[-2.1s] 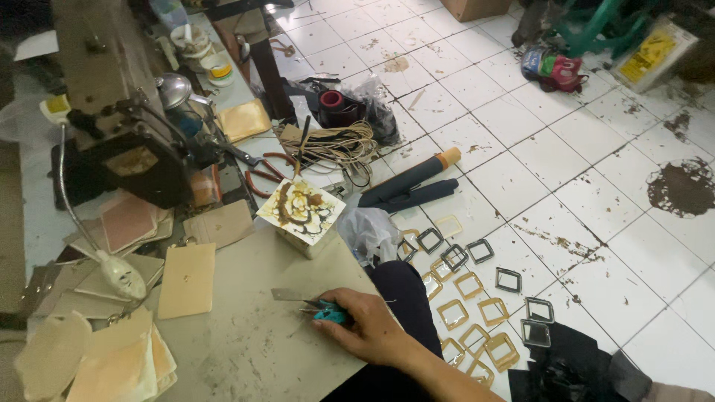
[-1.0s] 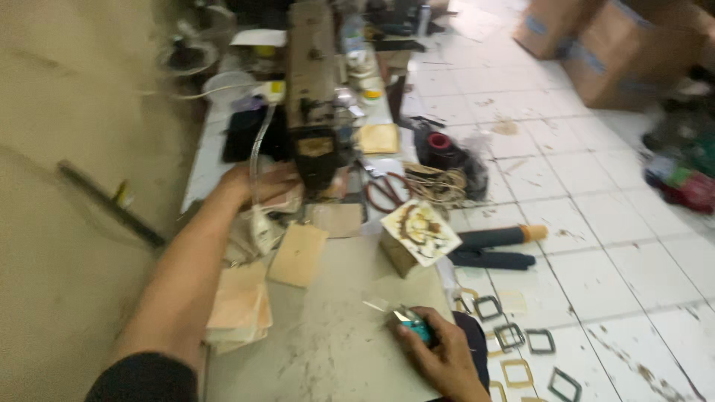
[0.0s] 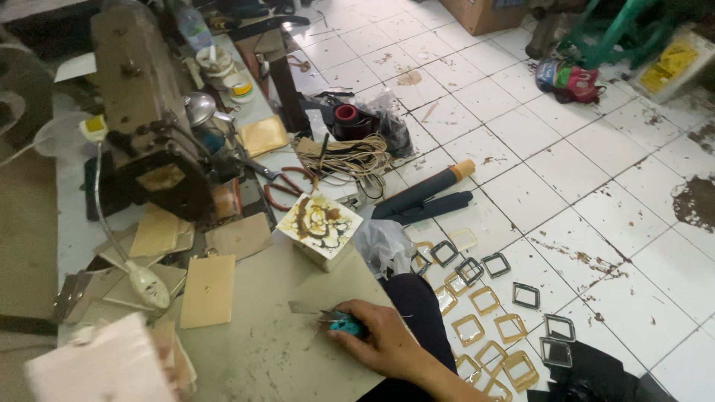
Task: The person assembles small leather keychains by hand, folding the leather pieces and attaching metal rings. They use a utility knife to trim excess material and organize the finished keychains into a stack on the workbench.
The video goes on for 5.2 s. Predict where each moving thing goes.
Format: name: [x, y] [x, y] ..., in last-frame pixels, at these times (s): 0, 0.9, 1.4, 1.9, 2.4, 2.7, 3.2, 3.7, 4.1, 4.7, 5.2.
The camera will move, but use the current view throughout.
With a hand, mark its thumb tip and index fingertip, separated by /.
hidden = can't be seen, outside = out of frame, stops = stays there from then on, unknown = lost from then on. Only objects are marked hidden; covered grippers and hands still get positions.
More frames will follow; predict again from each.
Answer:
teal thread snips: [341, 323] [352, 325] [353, 327] [352, 328] [360, 320] [362, 318] [364, 321] [365, 319] [373, 309] [360, 297] [362, 320]
pink leather card holder: [101, 364] [260, 363] [264, 357] [260, 364] outside outside outside outside stops
tan leather card holder: [156, 231] [156, 231] [156, 231] [156, 231] [156, 231] [156, 231] [156, 231] [156, 231] [167, 224] outside [196, 379]
left hand: [90, 376]/[145, 346] [239, 362]/[286, 313] [242, 354]/[289, 310] [242, 361]/[285, 314] outside outside outside [84, 311]/[74, 295] [192, 250]/[151, 217] outside outside/[218, 340]
right hand: [332, 341]/[334, 329] [346, 340]/[346, 327] [344, 341]/[346, 327] [346, 342]/[346, 326] [353, 332]/[355, 318] [354, 328]/[358, 316] [355, 328]/[358, 313] [356, 327]/[359, 313] [364, 317]/[368, 304] [346, 301]/[348, 293] [357, 335]/[359, 318]

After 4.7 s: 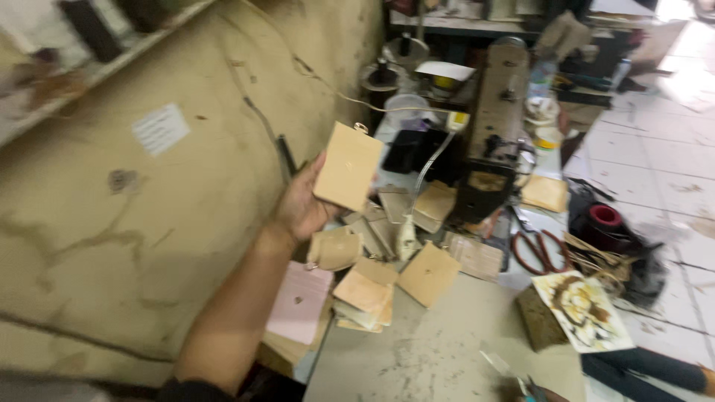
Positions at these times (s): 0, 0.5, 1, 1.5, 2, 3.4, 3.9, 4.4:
teal thread snips: [528, 393] outside outside outside outside outside outside hidden
tan leather card holder: [349, 166] [442, 333] [475, 356] [436, 337] [289, 296] hidden hidden [322, 315]
tan leather card holder: [433, 201] [433, 201] [433, 201] [433, 201] [433, 201] [440, 207] [438, 189] [374, 212]
left hand: [329, 156]/[363, 165] [406, 325]/[465, 321] [443, 342]/[492, 336] [414, 333]/[441, 311] [285, 299]/[287, 285] [446, 226]/[429, 206] [440, 214]/[431, 191] [341, 224]/[386, 213]
right hand: [512, 382]/[517, 377] outside outside outside outside outside/[518, 398] outside unknown

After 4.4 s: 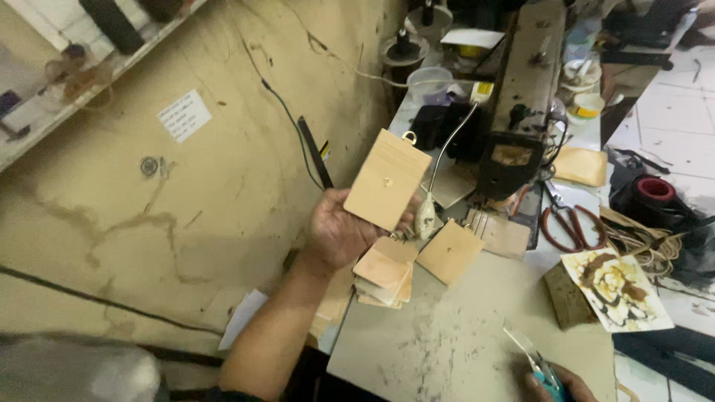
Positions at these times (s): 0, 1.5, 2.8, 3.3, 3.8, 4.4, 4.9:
tan leather card holder: [387, 181] [500, 368] [491, 384] stops
bunch of unfinished tan card holders: [384, 271] [384, 271] [418, 271] [411, 306] [395, 303] [408, 286] [413, 280]
left hand: [355, 194]/[401, 182] [465, 385]/[503, 368] [434, 289]/[407, 243] [441, 335]/[414, 281] [399, 317]/[401, 284] [422, 303]/[397, 256] [426, 306]/[400, 253]

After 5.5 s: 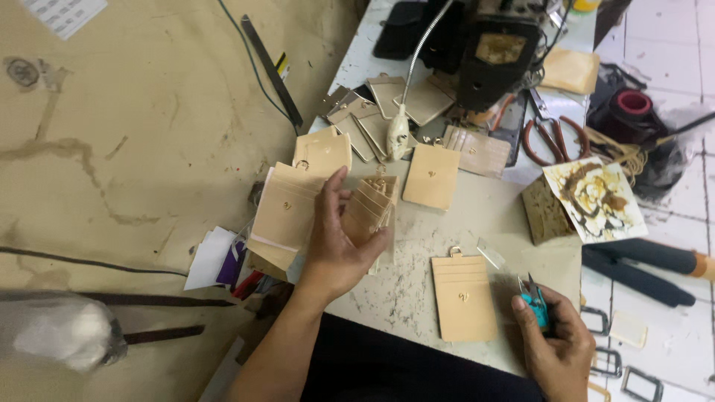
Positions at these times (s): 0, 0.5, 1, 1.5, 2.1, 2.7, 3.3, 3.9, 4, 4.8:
teal thread snips: [536, 307] [535, 301] [512, 292] stops
bunch of unfinished tan card holders: [371, 214] [365, 253] [355, 265] [349, 269] [351, 262] [357, 267] [373, 269] [375, 265] [376, 264] [365, 244]
left hand: [386, 240]/[344, 176] [370, 264]/[369, 211] [366, 275]/[376, 224] [383, 290]/[370, 222] [360, 271]/[359, 223] [388, 297]/[373, 228] [406, 310]/[377, 230] [400, 286]/[364, 222] [399, 281]/[360, 217] [445, 299]/[431, 244]
right hand: [521, 309]/[530, 296] [521, 303]/[532, 292] [497, 298]/[517, 276] [408, 308]/[412, 271] [421, 279]/[424, 241] [406, 277]/[409, 268] [411, 286]/[419, 271] [392, 298]/[398, 274] [386, 302]/[401, 275] [452, 335]/[485, 304]

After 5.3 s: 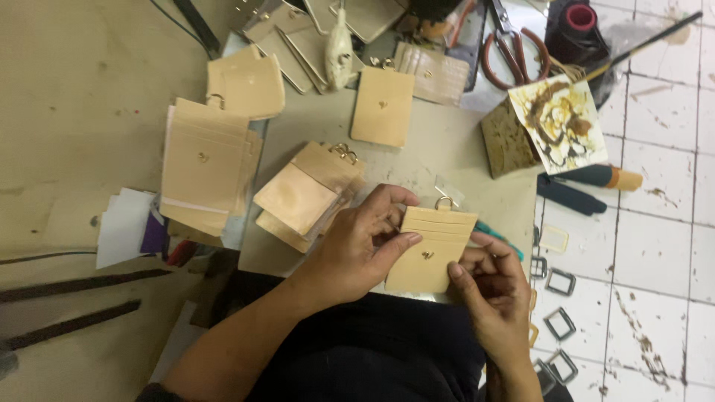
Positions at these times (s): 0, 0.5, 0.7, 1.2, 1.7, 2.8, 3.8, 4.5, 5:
pink leather card holder: [190, 207] [190, 207] [190, 207] [190, 207] [190, 207] [190, 207] [190, 207] [191, 164] [188, 152]
tan leather card holder: [203, 156] [203, 156] [203, 156] [203, 156] [203, 156] [203, 156] [214, 152] [255, 107] [255, 118]
tan leather card holder: [430, 252] [452, 221] [456, 216] [433, 234] [429, 233] [408, 253] stops
tan leather card holder: [382, 106] [382, 106] [385, 104] [403, 129] [451, 154] [407, 149] stops
left hand: [417, 243]/[415, 213] [377, 137]/[355, 130] [378, 140]/[356, 120] [381, 139]/[376, 136] [399, 186]/[397, 174] [206, 205]/[161, 173] [149, 204]/[134, 178] [180, 200]/[152, 184] [162, 185]/[162, 177]
right hand: [456, 274]/[474, 242] [479, 253]/[496, 229] [486, 255]/[504, 230] [466, 263]/[472, 232] [458, 260]/[465, 228] [388, 210]/[391, 190] [251, 125]/[254, 125] [296, 79]/[297, 81] [293, 85]/[290, 82]

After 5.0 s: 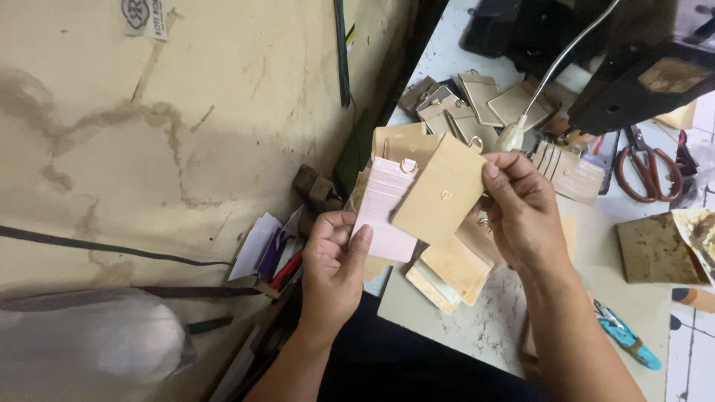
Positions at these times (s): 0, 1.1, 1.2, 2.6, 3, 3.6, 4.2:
pink leather card holder: [385, 209] [462, 170] [456, 169] [451, 147] [472, 141] [446, 179] [468, 150]
tan leather card holder: [442, 191] [494, 183] [490, 182] [476, 180] [500, 161] [516, 160] hidden
tan leather card holder: hidden [376, 225] [375, 220] [422, 214] [465, 204] [473, 196] [484, 183]
tan leather card holder: hidden hidden hidden [374, 203] [374, 203] [374, 203] [408, 201]
left hand: [370, 235]/[364, 226] [391, 267]/[341, 221] [393, 261]/[337, 218] [457, 244]/[388, 200] [466, 250]/[416, 184] [457, 251]/[425, 195] [440, 238]/[376, 182]
right hand: [489, 173]/[480, 169] [529, 156]/[537, 153] [525, 158]/[529, 155] [494, 179]/[500, 164] [485, 189]/[505, 160] [500, 176]/[508, 155] [513, 167]/[522, 153]

